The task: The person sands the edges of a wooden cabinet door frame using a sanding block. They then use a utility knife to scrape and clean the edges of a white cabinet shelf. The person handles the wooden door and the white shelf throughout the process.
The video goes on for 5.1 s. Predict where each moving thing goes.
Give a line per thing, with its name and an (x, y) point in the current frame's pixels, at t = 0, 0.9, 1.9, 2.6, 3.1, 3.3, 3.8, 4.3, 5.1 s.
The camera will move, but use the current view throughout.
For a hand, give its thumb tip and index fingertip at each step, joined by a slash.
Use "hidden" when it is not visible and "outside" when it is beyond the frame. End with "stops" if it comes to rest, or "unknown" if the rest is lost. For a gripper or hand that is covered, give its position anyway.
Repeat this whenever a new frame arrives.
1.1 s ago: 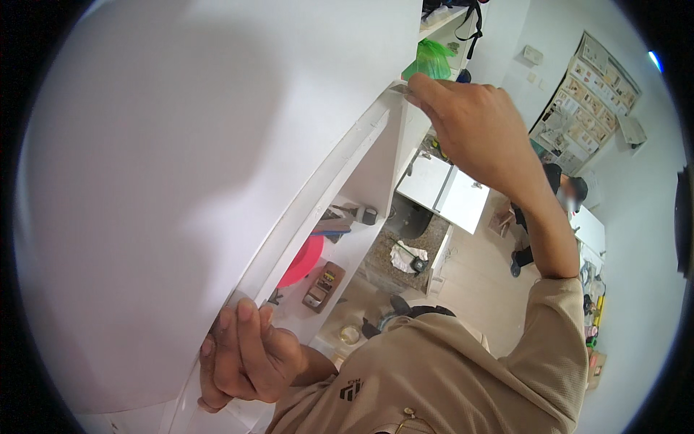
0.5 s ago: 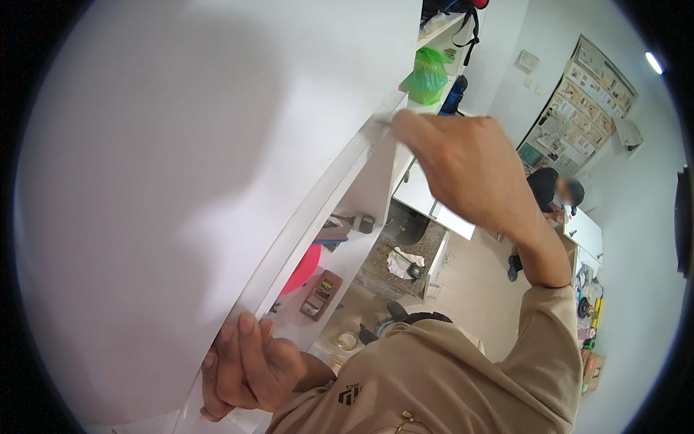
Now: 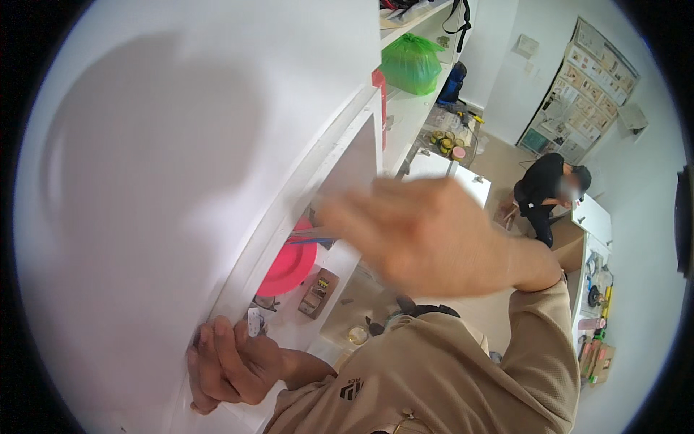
utility knife: (397, 203) (424, 265) (411, 258) (384, 203) (342, 186) (340, 188) (354, 166) (365, 146) (400, 219)
left hand: (235, 324)/(211, 320) (310, 142)/(323, 129) (320, 127)/(324, 114) (272, 196)/(271, 185) (292, 223)/(269, 218) (282, 222)/(274, 221) (290, 200)/(281, 206) (295, 190)/(298, 173) (312, 171)/(321, 139)
right hand: (363, 239)/(349, 211) (421, 274)/(412, 272) (412, 270)/(397, 251) (390, 219)/(391, 192) (344, 218)/(317, 195) (341, 215)/(311, 196) (352, 193)/(333, 166) (355, 177)/(351, 139) (401, 230)/(391, 210)

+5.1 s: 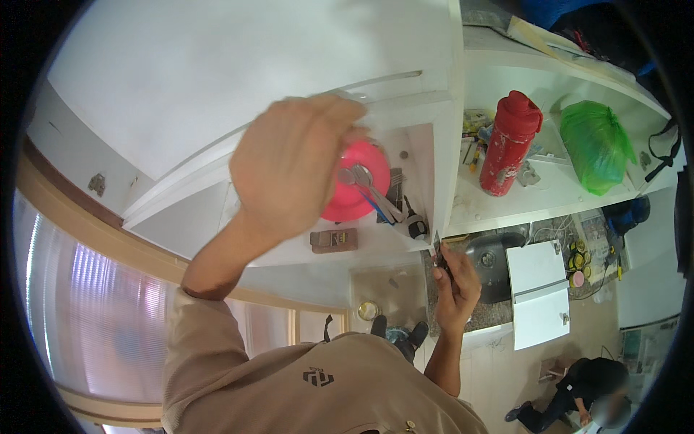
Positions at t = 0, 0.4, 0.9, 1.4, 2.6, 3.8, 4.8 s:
utility knife: (441, 260) (449, 280) (480, 302) (489, 303) (472, 114) (448, 116) (355, 134)
left hand: (346, 133)/(352, 110) (371, 116)/(380, 98) (335, 159)/(323, 123) (386, 171)/(369, 125) (253, 186)/(240, 168) (253, 183)/(238, 166) (256, 176)/(243, 162)
right hand: (433, 269)/(442, 245) (440, 286)/(447, 267) (480, 303)/(486, 284) (500, 295)/(494, 282) (478, 126)/(490, 119) (462, 150)/(463, 136) (365, 175)/(354, 158)

